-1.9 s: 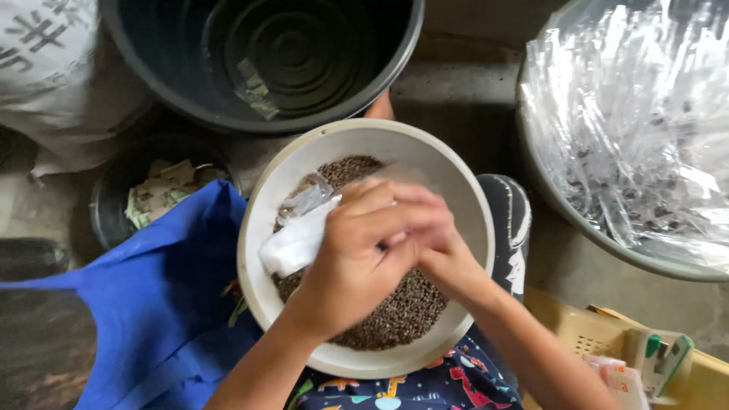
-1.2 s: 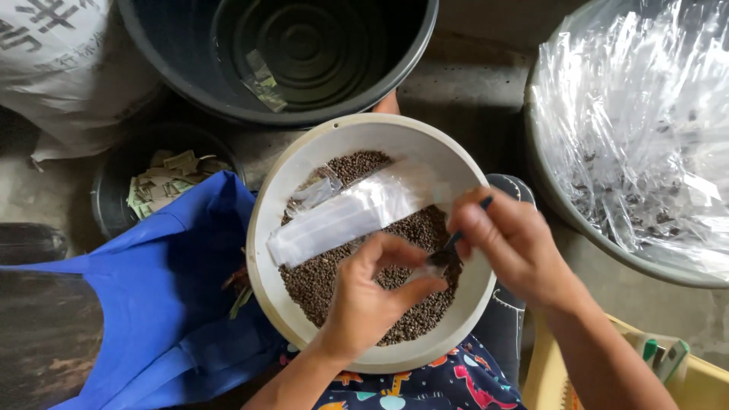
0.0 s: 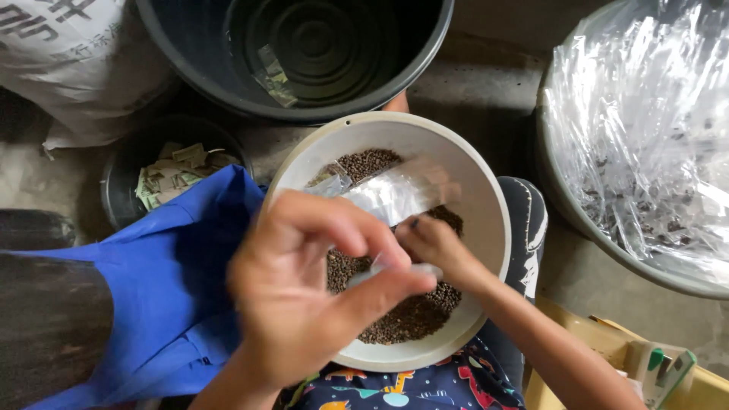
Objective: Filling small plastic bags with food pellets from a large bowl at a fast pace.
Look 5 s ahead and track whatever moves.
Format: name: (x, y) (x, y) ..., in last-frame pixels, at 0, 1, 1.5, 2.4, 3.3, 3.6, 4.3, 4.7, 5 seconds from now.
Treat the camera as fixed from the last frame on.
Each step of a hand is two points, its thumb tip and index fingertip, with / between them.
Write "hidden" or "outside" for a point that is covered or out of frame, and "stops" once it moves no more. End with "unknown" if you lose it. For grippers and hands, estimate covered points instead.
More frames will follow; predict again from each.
small blue spoon: hidden hidden hidden (475, 229) (578, 208) (443, 222) (461, 232) stops
small clear plastic bag: (393, 273) (469, 227) (430, 235) (451, 223) hidden hidden hidden hidden hidden
small clear plastic bag: hidden hidden hidden hidden hidden (407, 218) (413, 286) (438, 219) (436, 212)
left hand: (416, 289)/(347, 245) (461, 270)/(453, 254) (408, 230)/(432, 222) (457, 229)/(456, 231) (447, 172)/(442, 167) (456, 209)/(469, 194) (438, 298)/(420, 275) (459, 226)/(436, 189) (438, 220)/(430, 180)
right hand: (402, 235)/(400, 239) (497, 225)/(492, 225) (450, 238)/(429, 230) (452, 223)/(451, 196) (605, 185)/(565, 198) (425, 234)/(412, 223) (470, 205)/(454, 223) (417, 265)/(411, 253) (472, 214)/(445, 230)

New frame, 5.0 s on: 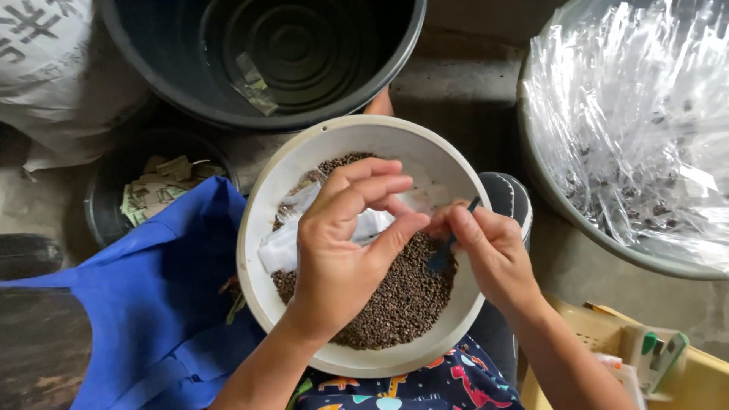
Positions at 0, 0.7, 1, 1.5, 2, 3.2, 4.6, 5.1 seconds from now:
small blue spoon: (452, 238) (432, 233) (485, 224) (472, 244) hidden hidden hidden (408, 244)
small clear plastic bag: (421, 214) (378, 282) (418, 272) (417, 242) (414, 266) (436, 172) hidden hidden
left hand: (422, 223)/(411, 184) (413, 293)/(383, 285) (444, 288)/(423, 250) (473, 291)/(448, 197) (396, 222)/(413, 192) (392, 99)/(391, 110) (419, 263)/(427, 241) (379, 306)/(324, 291)
right hand: (460, 215)/(434, 231) (441, 207)/(431, 229) (512, 204)/(486, 214) (436, 259)/(435, 250) (434, 279)/(427, 282) (489, 234)/(485, 231) (414, 275)/(406, 241) (405, 235)/(405, 252)

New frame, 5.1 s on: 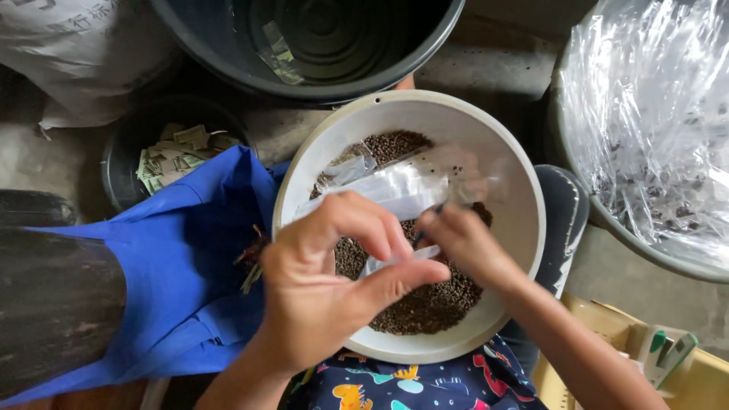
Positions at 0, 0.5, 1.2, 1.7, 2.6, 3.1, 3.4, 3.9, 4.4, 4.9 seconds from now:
small blue spoon: (428, 228) (541, 182) (554, 202) (466, 188) (599, 187) (653, 187) (634, 193) (589, 207) (435, 210) (495, 204)
small clear plastic bag: (396, 260) (431, 229) (461, 189) (435, 203) (428, 214) (656, 149) hidden hidden hidden hidden
small clear plastic bag: hidden hidden hidden hidden hidden hidden hidden hidden (498, 221) (435, 250)
left hand: (436, 277)/(384, 259) (454, 248)/(438, 205) (419, 192)/(424, 188) (424, 200)/(441, 208) (419, 178)/(427, 179) (335, 154)/(338, 125) (332, 164)/(333, 120) (449, 196)/(455, 196) (501, 249)/(483, 223) (459, 265)/(443, 253)
right hand: (427, 218)/(424, 236) (559, 179)/(536, 174) (522, 210)/(520, 198) (441, 181)/(460, 184) (432, 222)/(425, 227) (637, 175)/(641, 181) (622, 168)/(643, 155) (609, 180)/(553, 191) (444, 219)/(435, 205) (509, 178)/(492, 199)

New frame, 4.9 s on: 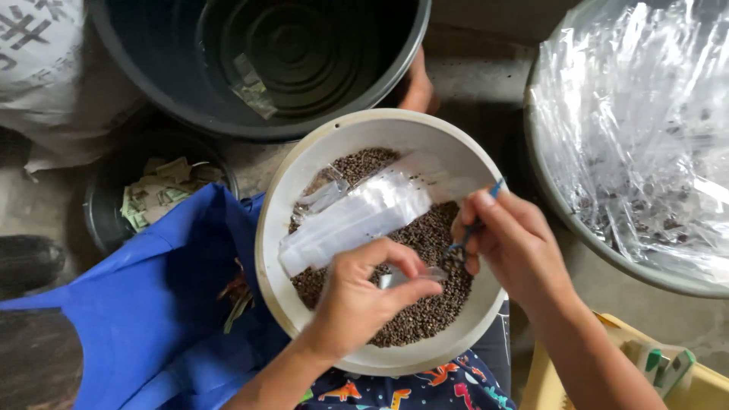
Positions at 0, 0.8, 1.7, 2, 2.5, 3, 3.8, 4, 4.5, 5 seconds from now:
small blue spoon: (474, 223) hidden (528, 201) (511, 237) (620, 172) hidden hidden hidden (487, 220) (629, 197)
small clear plastic bag: (410, 277) (410, 243) (454, 285) (463, 278) (467, 212) (489, 202) (449, 231) (431, 206) (444, 218) (633, 162)
left hand: (435, 292)/(417, 281) (456, 255)/(466, 248) (465, 286)/(448, 272) (479, 283)/(466, 252) (462, 210)/(477, 184) (478, 216)/(472, 193) (442, 221)/(466, 229) (425, 186)/(441, 182) (468, 242)/(463, 225) (469, 187)/(457, 169)
right hand: (486, 196)/(471, 218) (435, 263)/(415, 241) (561, 164)/(535, 183) (514, 227)/(506, 233) (672, 163)/(618, 132) (424, 239)/(421, 195) (454, 191)/(441, 200) (437, 211)/(436, 210) (460, 214)/(456, 189) (616, 191)/(622, 194)

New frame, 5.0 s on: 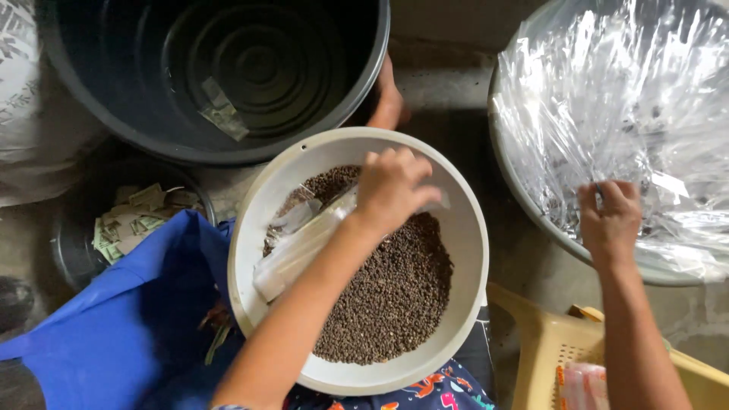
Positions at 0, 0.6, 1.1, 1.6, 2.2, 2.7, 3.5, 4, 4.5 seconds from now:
small blue spoon: (597, 194) (433, 231) (462, 221) (505, 207) (525, 213) (491, 236) (443, 268) (471, 275) (624, 195)
small clear plastic bag: hidden hidden (335, 300) (407, 252) (433, 221) (407, 211) (406, 284) (397, 192) (616, 158)
left hand: (443, 195)/(429, 178) (423, 203)/(429, 198) (383, 320)/(317, 292) (418, 265)/(398, 234) (393, 245)/(398, 246) (400, 258)/(409, 257) (406, 249)/(410, 247) (346, 120)/(348, 122) (434, 183)/(429, 182)
right hand: (584, 188)/(590, 190) (416, 232)/(400, 216) (389, 252)/(385, 250) (509, 203)/(489, 201) (495, 208)/(496, 211) (412, 222)/(403, 236) (419, 278)/(416, 300) (439, 264)/(437, 259) (612, 188)/(608, 180)

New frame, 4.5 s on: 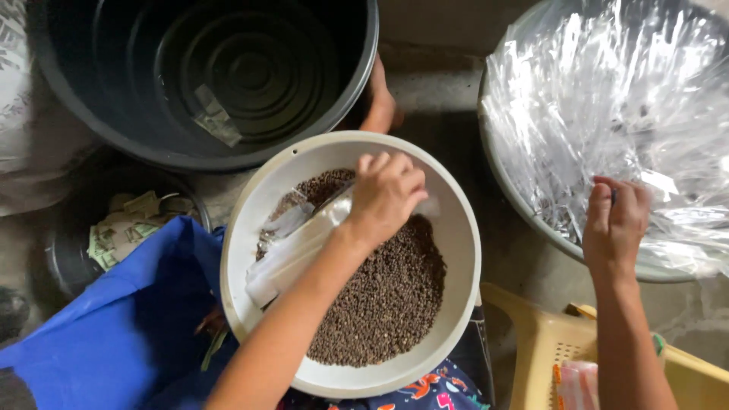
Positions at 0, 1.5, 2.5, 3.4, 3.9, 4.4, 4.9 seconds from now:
small blue spoon: (613, 196) hidden (434, 229) (519, 214) (559, 206) (496, 225) (423, 248)
small clear plastic bag: hidden (360, 266) (399, 247) (418, 192) hidden hidden hidden
small clear plastic bag: hidden hidden hidden hidden hidden (384, 256) (368, 326)
left hand: (425, 187)/(420, 186) (400, 274)/(361, 255) (389, 236)/(407, 237) (362, 126)/(363, 123) (417, 186)/(414, 185) (409, 275)/(415, 270) (387, 327)/(367, 313)
right hand: (601, 190)/(597, 181) (388, 289)/(379, 264) (406, 229)/(415, 229) (477, 247)/(475, 264) (564, 197)/(540, 197) (393, 250)/(383, 240) (431, 222)/(419, 238)

